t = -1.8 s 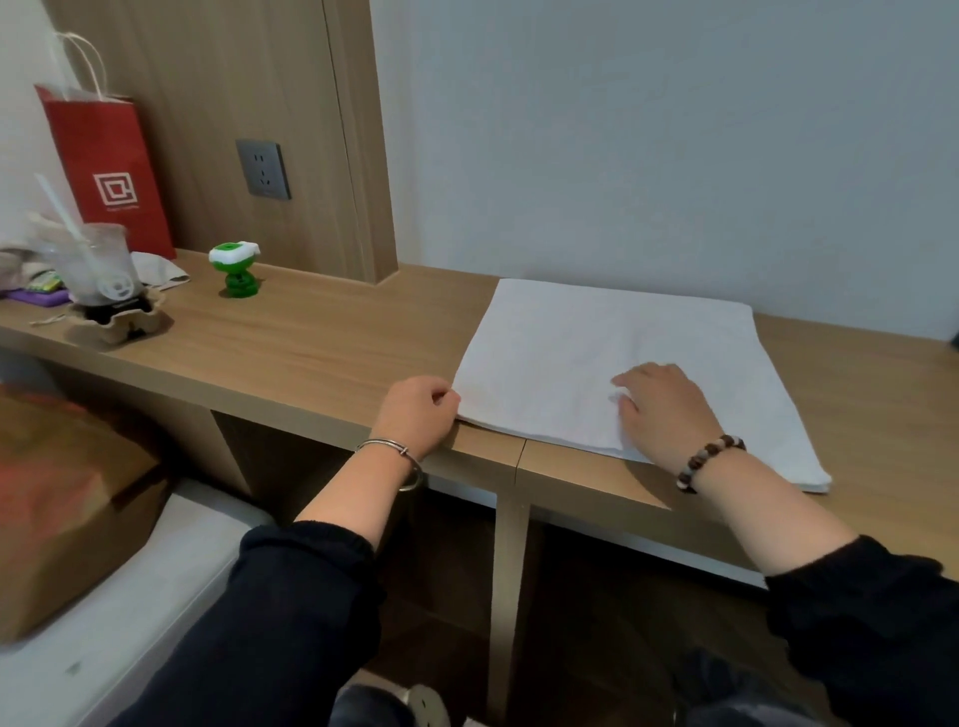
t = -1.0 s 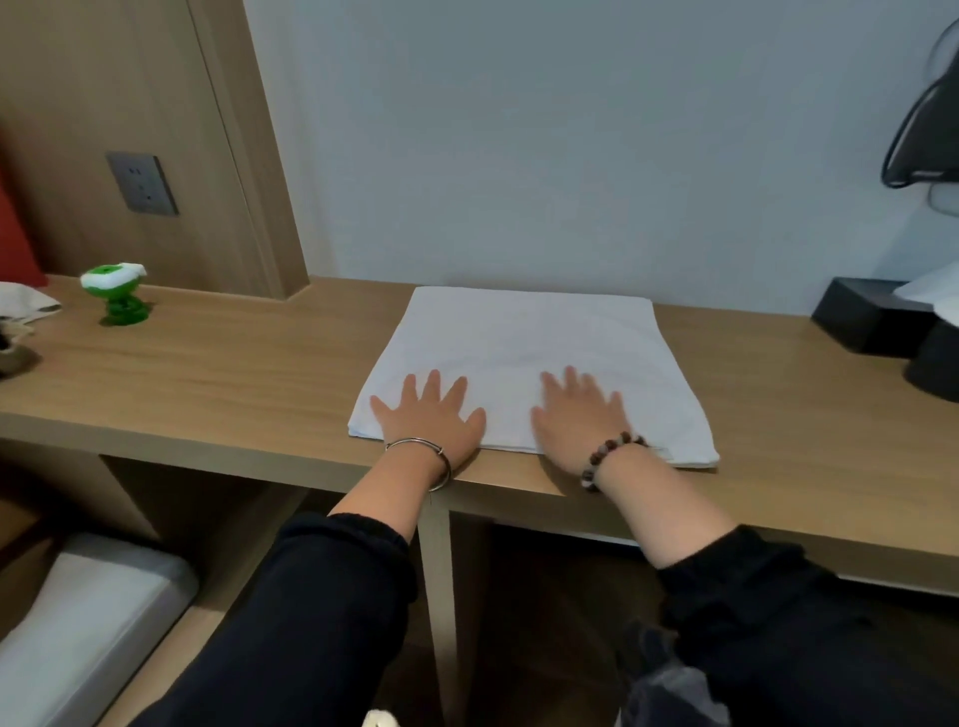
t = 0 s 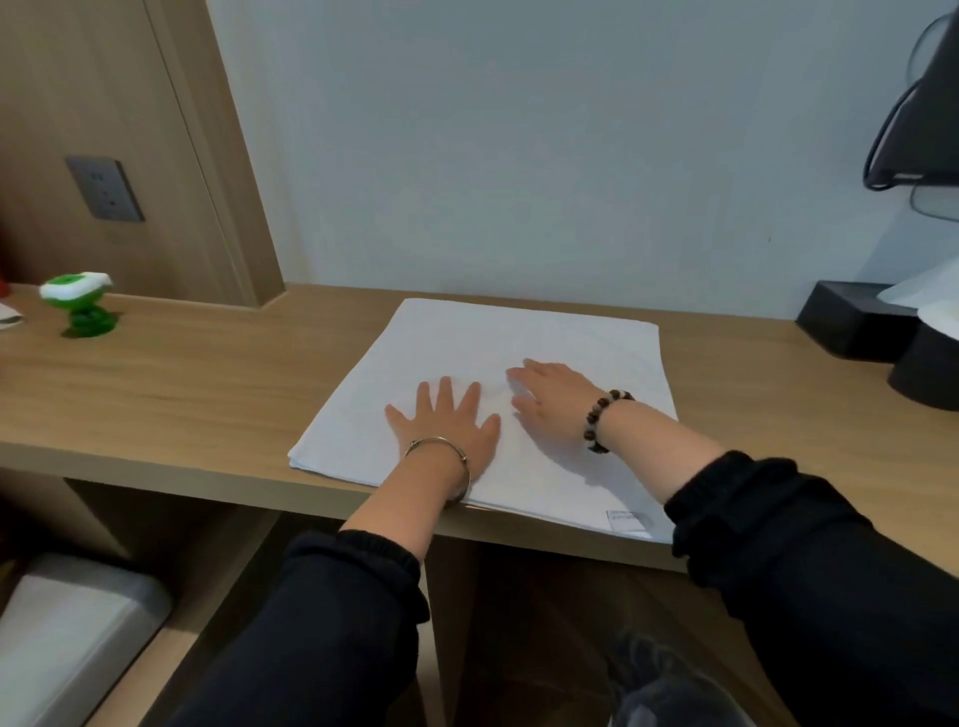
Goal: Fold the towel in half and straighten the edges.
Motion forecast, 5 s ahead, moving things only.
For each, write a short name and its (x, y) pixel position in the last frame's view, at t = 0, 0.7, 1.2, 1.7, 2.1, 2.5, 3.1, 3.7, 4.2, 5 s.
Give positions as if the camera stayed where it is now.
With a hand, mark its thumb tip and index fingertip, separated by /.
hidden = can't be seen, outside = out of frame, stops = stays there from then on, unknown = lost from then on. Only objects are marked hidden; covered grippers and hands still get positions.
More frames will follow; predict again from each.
white towel: (506, 402) (504, 400) (500, 400) (535, 427) (535, 430) (536, 436) (536, 433) (540, 398) stops
left hand: (489, 408)/(472, 376) (488, 391)/(477, 362) (509, 416)/(498, 382) (500, 405)/(492, 371) (504, 412)/(497, 376) (507, 413)/(498, 375) (506, 412)/(493, 373) (489, 390)/(493, 362) (342, 456)/(348, 417) (379, 441)/(369, 465)
right hand: (517, 398)/(512, 374) (567, 394)/(576, 392) (644, 396)/(654, 362) (572, 405)/(594, 431) (605, 358)/(611, 340) (550, 359)/(545, 339) (541, 375)/(542, 350) (534, 397)/(545, 369) (471, 424)/(470, 403) (556, 409)/(569, 384)

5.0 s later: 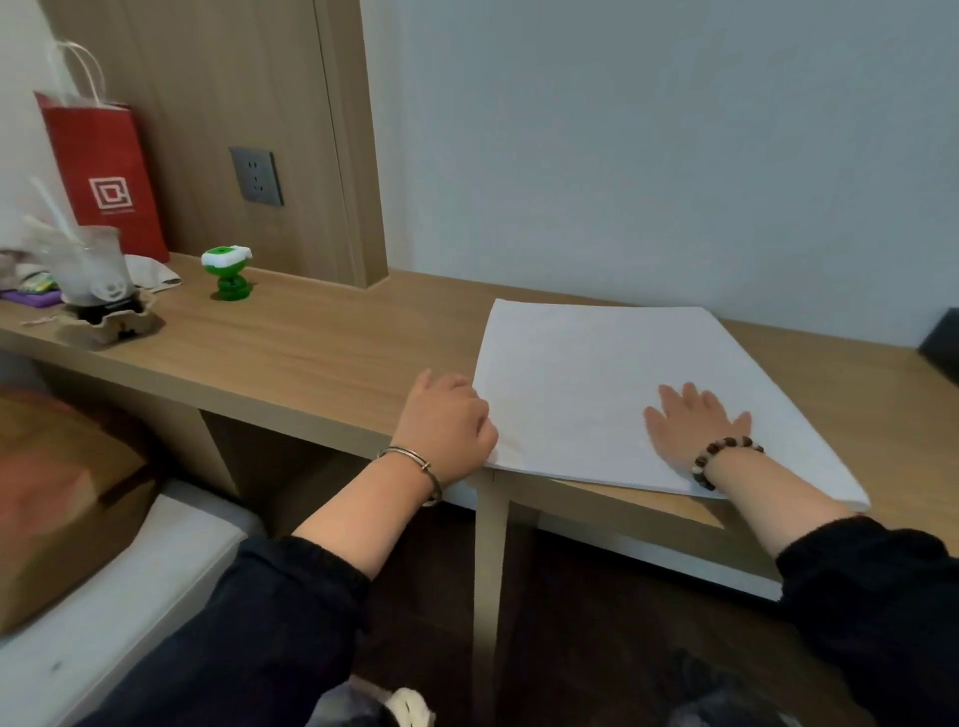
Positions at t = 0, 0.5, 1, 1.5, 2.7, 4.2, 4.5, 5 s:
white towel: (637, 393) (622, 394) (622, 401) (610, 426) (603, 418) (641, 411) stops
left hand: (481, 413)/(469, 434) (569, 363)/(564, 362) (568, 384)/(555, 375) (585, 334)/(575, 314) (501, 285)/(501, 281) (544, 406)/(541, 405) (541, 403)/(542, 407) (523, 398)/(527, 409)
right hand: (647, 407)/(660, 386) (685, 398)/(694, 371) (678, 366)/(688, 368) (629, 335)/(632, 323) (726, 298)/(722, 302) (645, 400)/(641, 422) (640, 413)/(642, 435) (643, 407)/(635, 419)

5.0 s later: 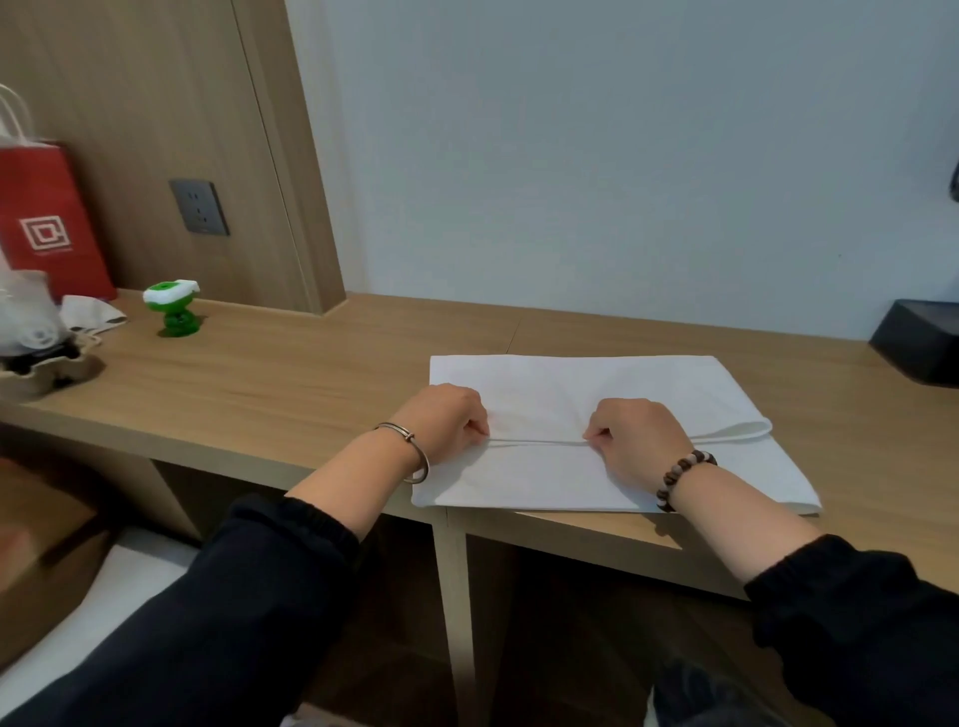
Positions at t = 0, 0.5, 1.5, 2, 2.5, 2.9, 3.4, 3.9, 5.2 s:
white towel: (596, 427) (596, 428) (581, 430) (579, 427) (578, 428) (581, 429) (525, 437) (485, 441) (545, 435)
left hand: (475, 423)/(481, 433) (470, 424)/(476, 434) (573, 434)/(563, 394) (573, 433)/(562, 395) (572, 433)/(561, 393) (572, 433)/(562, 394) (476, 395)/(485, 395) (529, 414)/(517, 381) (548, 410)/(545, 413)
right hand: (596, 424)/(591, 436) (603, 427)/(593, 443) (751, 420)/(729, 427) (757, 432)/(744, 452) (773, 416)/(773, 453) (642, 412)/(641, 375) (640, 423)/(643, 438) (675, 441)/(664, 426) (604, 413)/(616, 385)

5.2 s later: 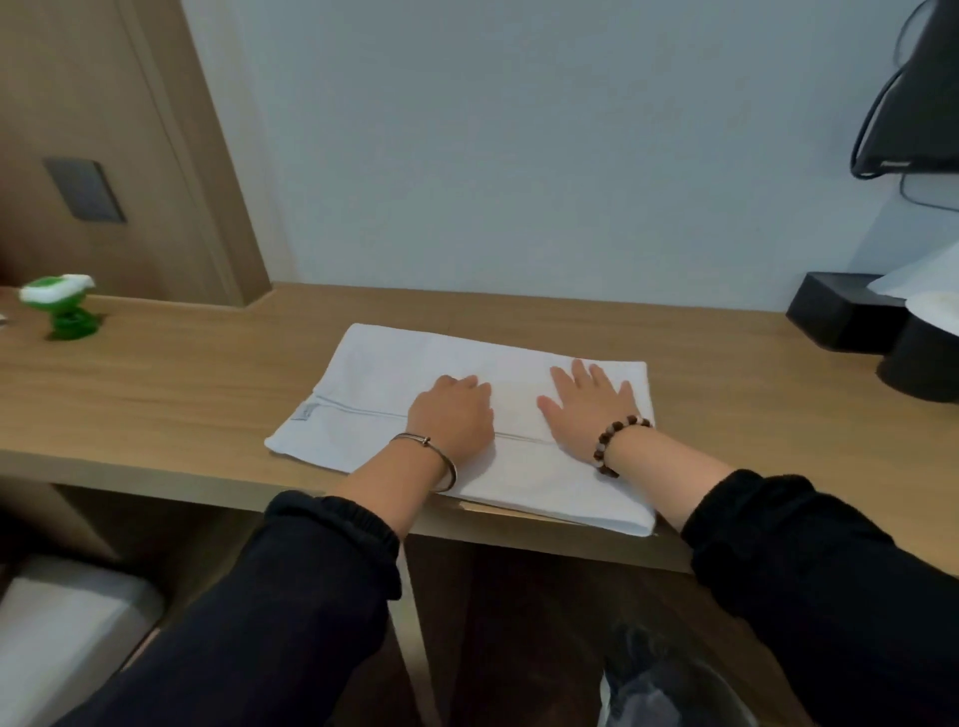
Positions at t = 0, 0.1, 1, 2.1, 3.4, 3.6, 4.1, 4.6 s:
white towel: (482, 423) (494, 422) (579, 431) (580, 427) (539, 399) stops
left hand: (483, 398)/(481, 400) (443, 394)/(440, 378) (390, 411)/(388, 381) (402, 376)/(408, 375) (462, 403)/(453, 400) (432, 405)/(422, 415) (434, 396)/(424, 414) (472, 398)/(436, 409)
right hand: (540, 397)/(553, 368) (561, 393)/(564, 364) (478, 389)/(483, 357) (484, 383)/(494, 355) (565, 391)/(563, 383) (579, 392)/(563, 382) (586, 396)/(585, 400) (592, 385)/(582, 393)

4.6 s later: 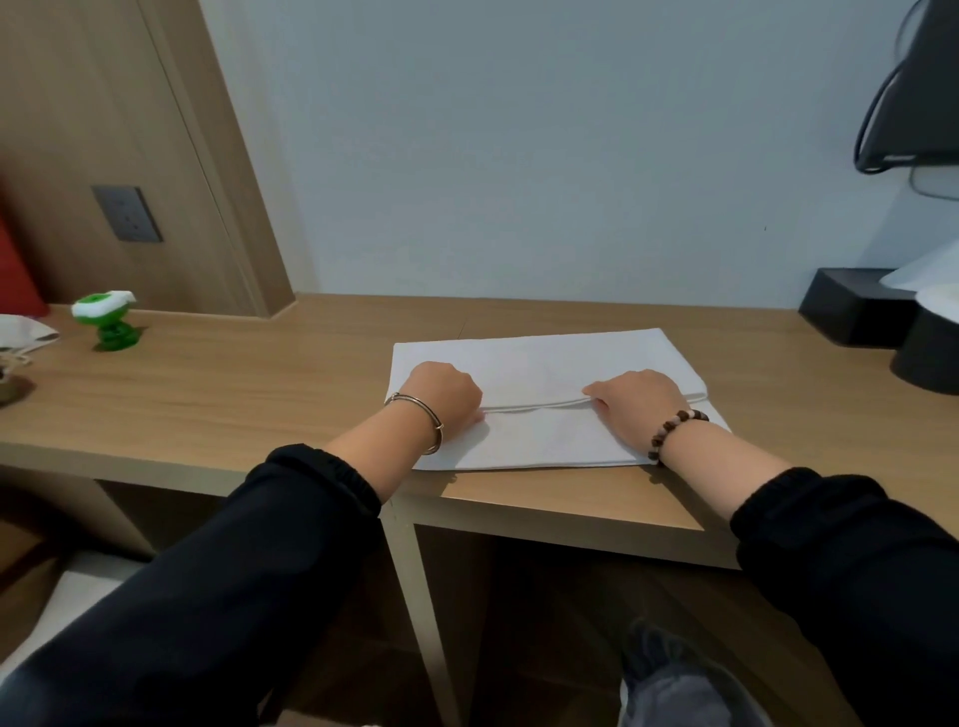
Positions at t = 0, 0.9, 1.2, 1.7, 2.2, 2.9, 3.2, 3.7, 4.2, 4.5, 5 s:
white towel: (542, 399) (543, 399) (540, 419) (540, 397) (542, 407) stops
left hand: (481, 397)/(447, 408) (397, 379)/(408, 381) (415, 443)/(419, 438) (411, 390)/(423, 390) (413, 460)/(423, 458) (411, 446)/(399, 399) (391, 461)/(385, 406) (385, 468)/(390, 447) (380, 464)/(390, 446) (380, 465)/(381, 447) (391, 453)/(395, 435)
right hand: (597, 383)/(589, 392) (692, 372)/(665, 360) (703, 416)/(665, 402) (680, 389)/(649, 371) (682, 418)/(652, 402) (468, 450)/(427, 415) (457, 442)/(425, 419) (422, 418)/(417, 423) (423, 440)/(413, 430) (412, 447)/(408, 430) (465, 443)/(452, 428)

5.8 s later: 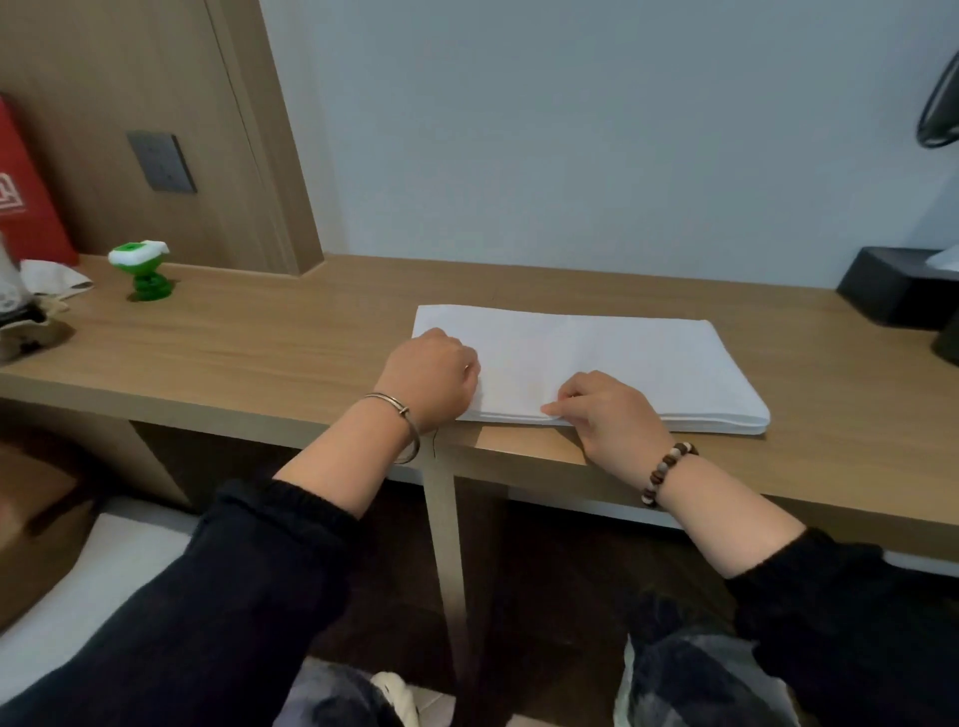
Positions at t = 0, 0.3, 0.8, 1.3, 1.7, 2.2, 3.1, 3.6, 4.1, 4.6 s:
white towel: (577, 367) (555, 364) (548, 366) (545, 364) (545, 367) (503, 385) (504, 387) (498, 386) (538, 377) (591, 382)
left hand: (475, 354)/(464, 371) (508, 374)/(512, 350) (507, 374)/(512, 347) (506, 374)/(510, 347) (499, 365)/(503, 360) (539, 370)/(522, 342) (535, 370)/(520, 340) (531, 370)/(517, 339) (517, 359)/(509, 361) (502, 370)/(484, 341)
right hand: (563, 416)/(537, 400) (573, 406)/(548, 397) (726, 400)/(699, 398) (737, 390)/(743, 422) (647, 376)/(638, 378) (710, 372)/(678, 358) (668, 337)/(664, 353) (660, 361)/(677, 333) (642, 371)/(652, 335) (568, 355)/(584, 332)

